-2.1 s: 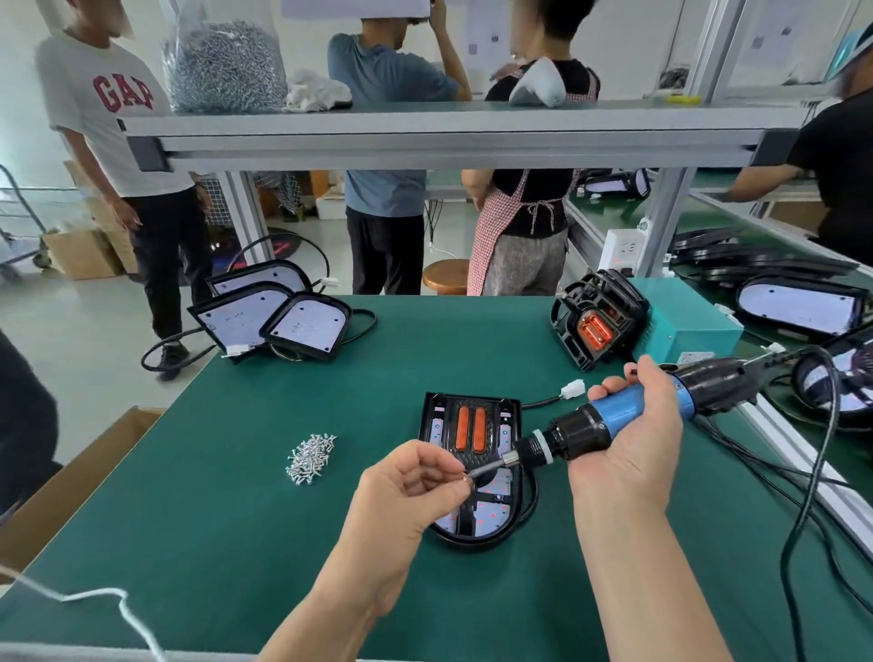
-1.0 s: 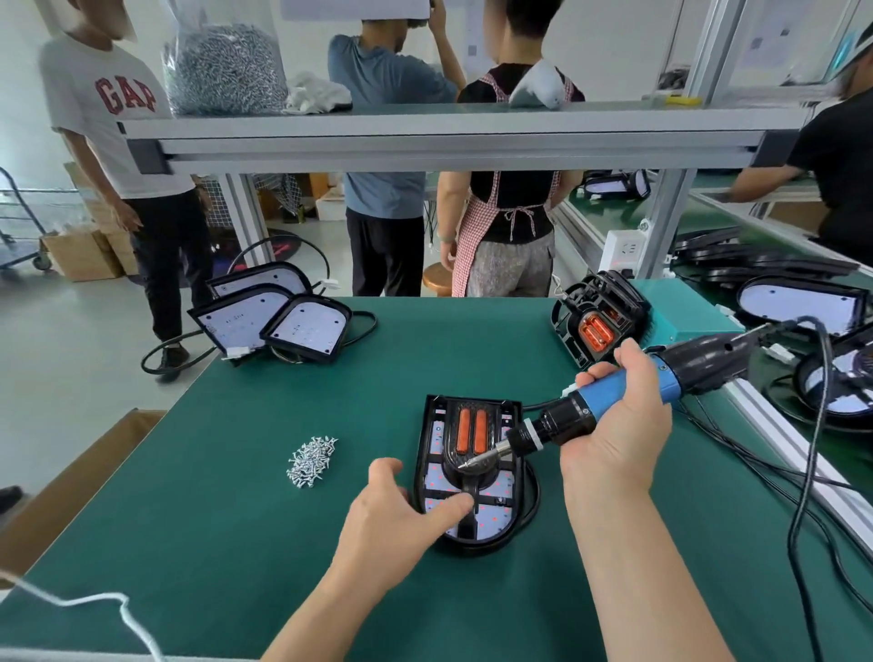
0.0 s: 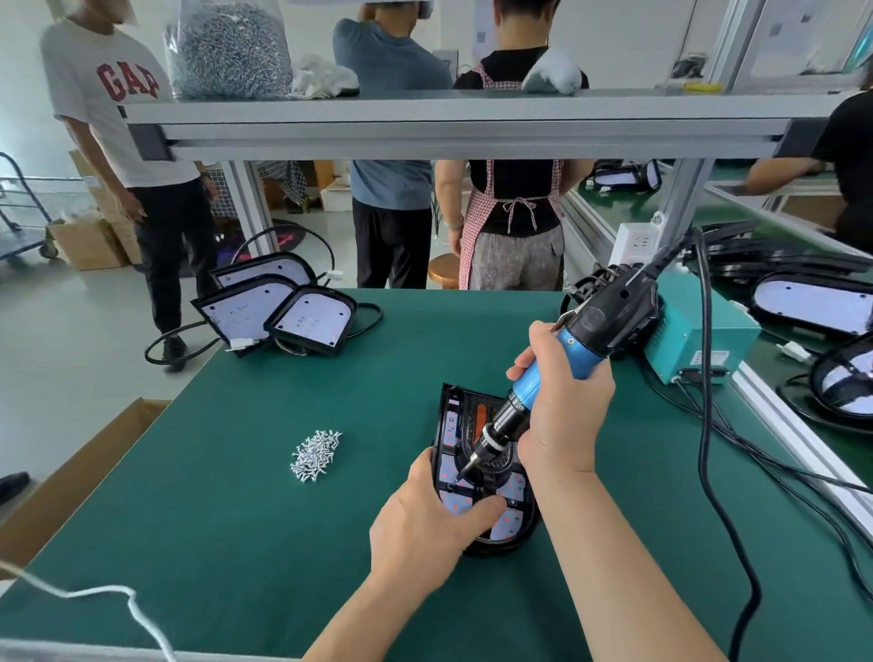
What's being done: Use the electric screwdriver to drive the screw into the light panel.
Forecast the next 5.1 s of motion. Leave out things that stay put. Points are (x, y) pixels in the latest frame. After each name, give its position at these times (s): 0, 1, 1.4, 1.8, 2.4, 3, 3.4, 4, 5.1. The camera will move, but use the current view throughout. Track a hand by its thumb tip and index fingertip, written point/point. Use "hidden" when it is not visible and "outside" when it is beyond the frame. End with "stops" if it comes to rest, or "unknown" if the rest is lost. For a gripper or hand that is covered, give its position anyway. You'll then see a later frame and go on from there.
blue and black electric screwdriver: (557, 369) (511, 350) (505, 358) (520, 365) (662, 435) (661, 456) (637, 429) (642, 400) (641, 414)
small silver screw: hidden hidden hidden hidden hidden hidden (444, 457) (477, 467) (479, 474)
left hand: (502, 496)/(464, 466) (505, 495)/(470, 451) (504, 494)/(473, 446) (507, 491)/(470, 436) (328, 470)/(336, 468) (310, 469)/(321, 472) (438, 472)/(439, 458) (474, 481)/(479, 472) (478, 483)/(481, 472)
right hand: (534, 328)/(546, 334) (469, 335)/(479, 334) (459, 351)/(472, 361) (480, 347)/(487, 333) (681, 380)/(663, 387) (681, 405)/(662, 412) (653, 374)/(647, 384) (651, 343)/(644, 356) (643, 355)/(647, 369)

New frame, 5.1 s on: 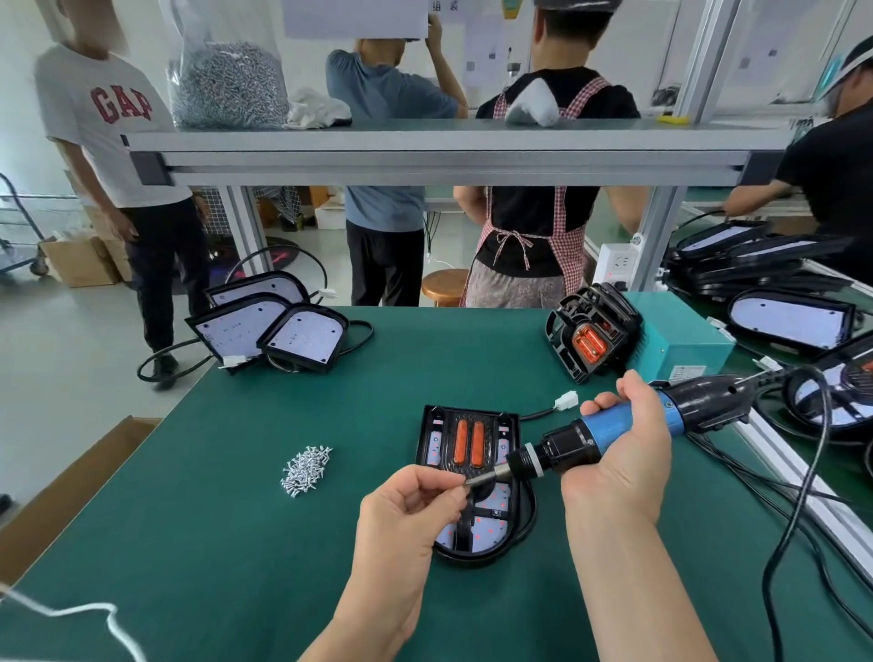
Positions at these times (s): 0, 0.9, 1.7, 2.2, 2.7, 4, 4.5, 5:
blue and black electric screwdriver: (617, 426) (615, 429) (612, 433) (598, 373) (527, 316) (481, 309) (492, 319) (628, 369)
small silver screw: (464, 486) (464, 486) (460, 477) (460, 440) (446, 409) (439, 411) (439, 415) hidden
left hand: (463, 495)/(465, 483) (461, 494)/(465, 482) (461, 489)/(457, 442) (456, 450)/(410, 441) (484, 450)/(450, 448) stops
right hand: (617, 370)/(622, 383) (612, 373)/(620, 389) (612, 381)/(616, 396) (592, 326)/(600, 334) (509, 281)/(522, 291) (447, 303)/(460, 310) (455, 307)/(465, 311) (616, 316)/(618, 337)

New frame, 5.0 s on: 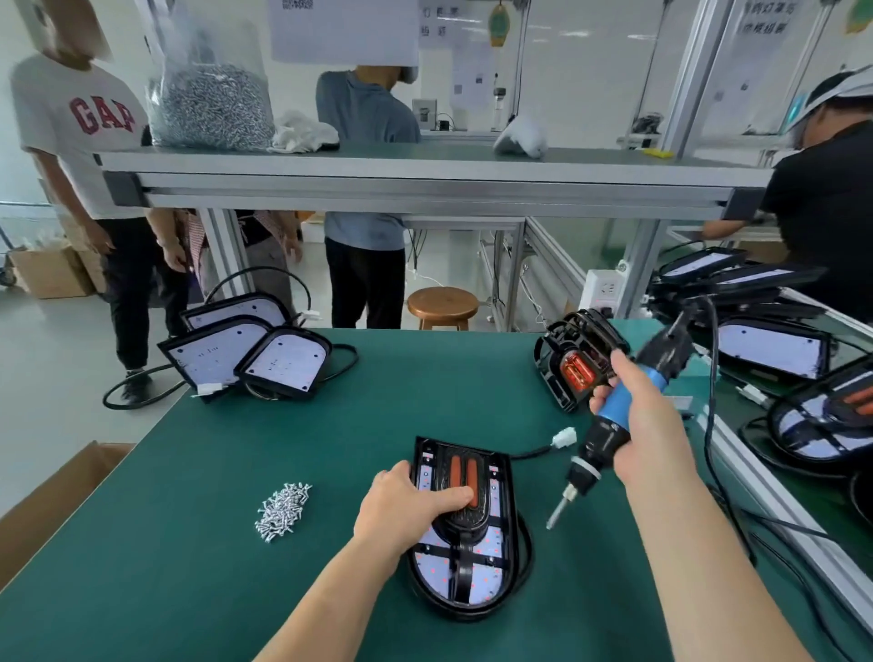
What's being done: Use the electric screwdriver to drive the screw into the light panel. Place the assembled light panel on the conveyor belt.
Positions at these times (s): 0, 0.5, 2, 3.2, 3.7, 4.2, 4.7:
blue and black electric screwdriver: (622, 405) (635, 484) (635, 500) stops
assembled light panel with orange strips: (462, 523) (465, 524) (450, 491) outside outside outside outside
left hand: (477, 489)/(439, 482) (481, 492)/(437, 486) (464, 471)/(417, 442) (455, 518)/(462, 508) (454, 514)/(463, 504) (453, 514)/(460, 504) (461, 517)/(466, 505)
right hand: (609, 351)/(611, 371) (610, 456)/(645, 475) (488, 478)/(489, 435) outside outside outside outside

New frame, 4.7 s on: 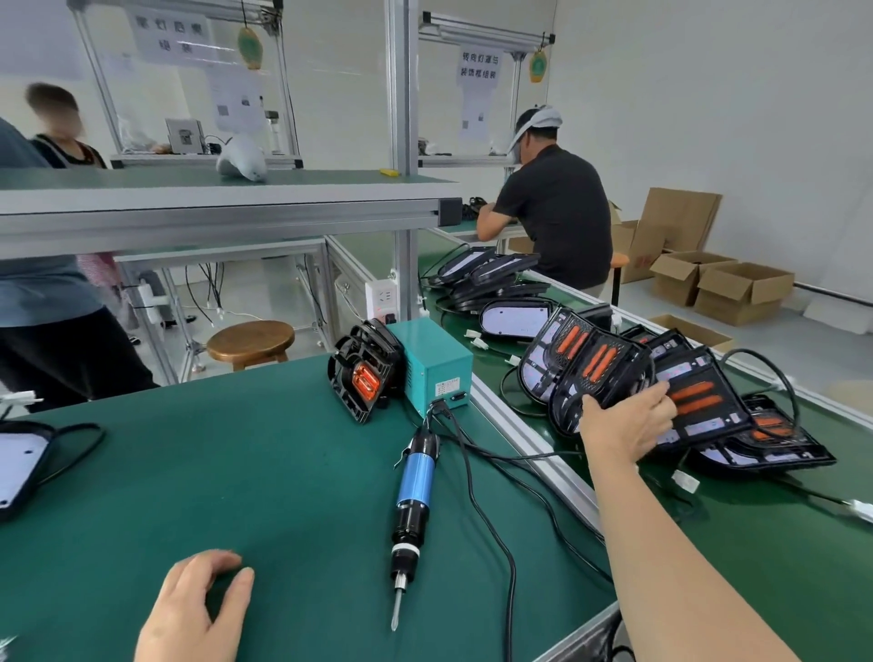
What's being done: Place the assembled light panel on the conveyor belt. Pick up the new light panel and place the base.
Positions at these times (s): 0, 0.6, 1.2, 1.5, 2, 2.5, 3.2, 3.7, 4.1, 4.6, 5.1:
assembled light panel with orange strips: (600, 382) (584, 377) (425, 433) stops
white LED panel in black housing: (11, 467) (11, 467) (11, 467) (11, 467) outside (65, 479) (208, 620) (228, 590) (221, 587) (220, 587) (211, 590)
left hand: (249, 579)/(248, 563) (253, 570)/(251, 563) (241, 576)/(248, 557) (92, 529)/(65, 520) outside (14, 515)/outside (116, 558)/(149, 545) (153, 521)/(145, 506) (157, 611)/(139, 552) (161, 595)/(164, 553) (148, 610)/(159, 554)
right hand: (582, 394)/(667, 385) (550, 382)/(617, 369) (243, 506)/(273, 468) (232, 515)/(245, 474) (221, 484)/(233, 452) (228, 510)/(244, 471) (239, 498)/(236, 510) (223, 553)/(233, 536) (233, 534)/(262, 536) (394, 384)/(361, 348) (405, 392)/(378, 382)

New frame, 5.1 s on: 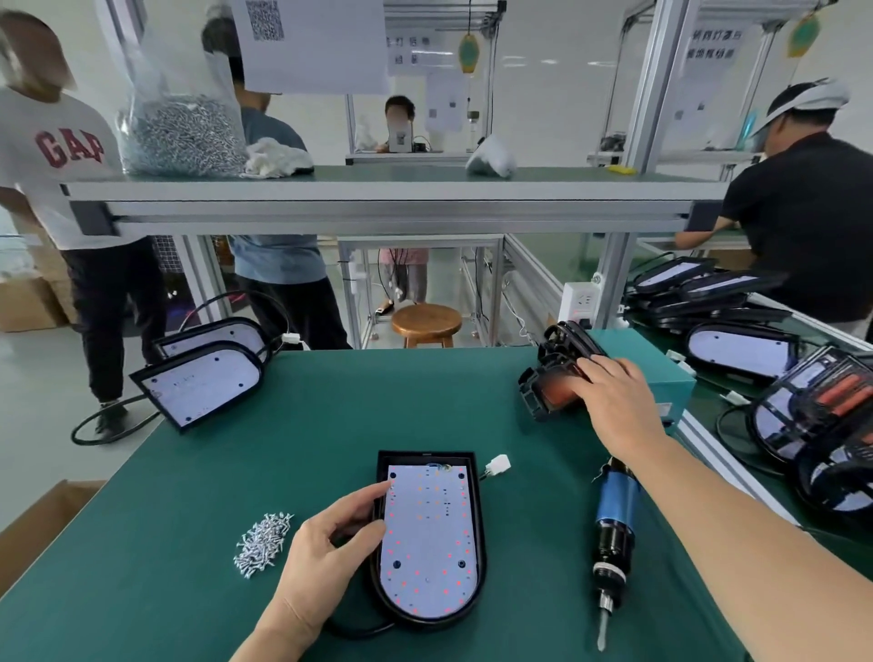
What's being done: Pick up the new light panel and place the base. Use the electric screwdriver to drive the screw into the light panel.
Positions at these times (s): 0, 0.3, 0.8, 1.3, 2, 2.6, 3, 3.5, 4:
blue and black electric screwdriver: (615, 516) (615, 516) (615, 516) (615, 516) (615, 516) (615, 516) (612, 507) (619, 503) (588, 454)
black frame base with orange strips: (554, 389) (558, 392) (452, 431) (432, 518) stops
left hand: (390, 534)/(397, 491) (388, 527)/(390, 477) (379, 521)/(375, 478) (377, 516)/(384, 480) (340, 502)/(350, 496) (261, 501)/(281, 496) (270, 501)/(280, 504) (311, 475)/(331, 476) (420, 506)/(431, 491)
right hand: (604, 405)/(576, 388) (592, 390)/(572, 374) (502, 366)/(476, 360) (458, 449)/(440, 445) (489, 478)/(477, 476) (521, 470)/(522, 455) (582, 501)/(635, 498) (602, 465)/(596, 474) (615, 396)/(581, 400)

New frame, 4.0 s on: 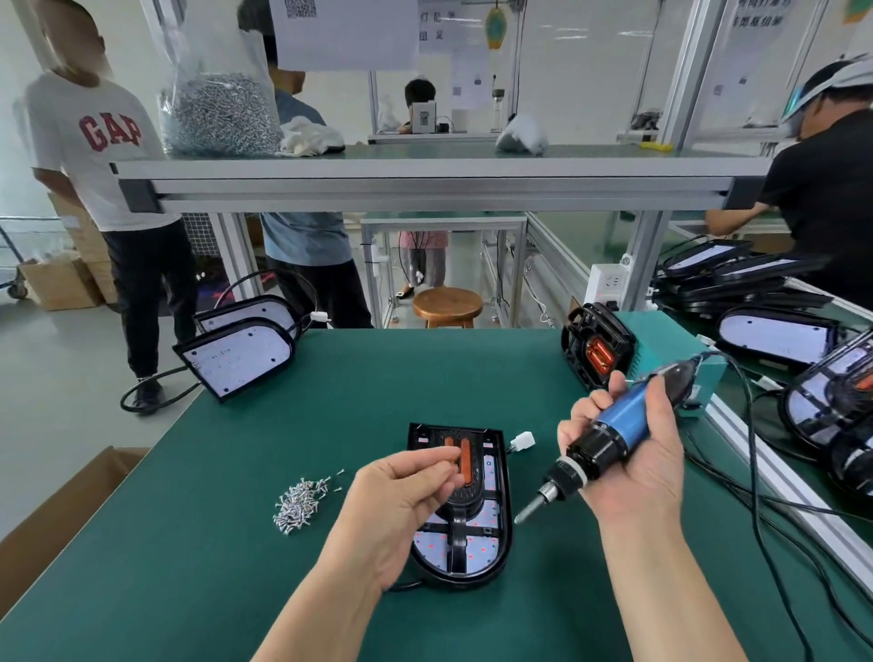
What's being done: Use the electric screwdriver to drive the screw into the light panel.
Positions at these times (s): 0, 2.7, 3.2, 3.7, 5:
blue and black electric screwdriver: (617, 429) (620, 397) (617, 343) (571, 339) (547, 340)
small silver screw: (458, 470) (480, 484) (502, 442) (499, 447) (498, 451)
left hand: (449, 474)/(460, 460) (485, 492)/(480, 441) (461, 461)/(412, 454) (475, 463)/(424, 464) (474, 465)/(423, 464)
right hand: (645, 373)/(610, 377) (616, 356)/(621, 367) (601, 305)/(614, 318) (549, 315)/(561, 327) (515, 338)/(524, 332)

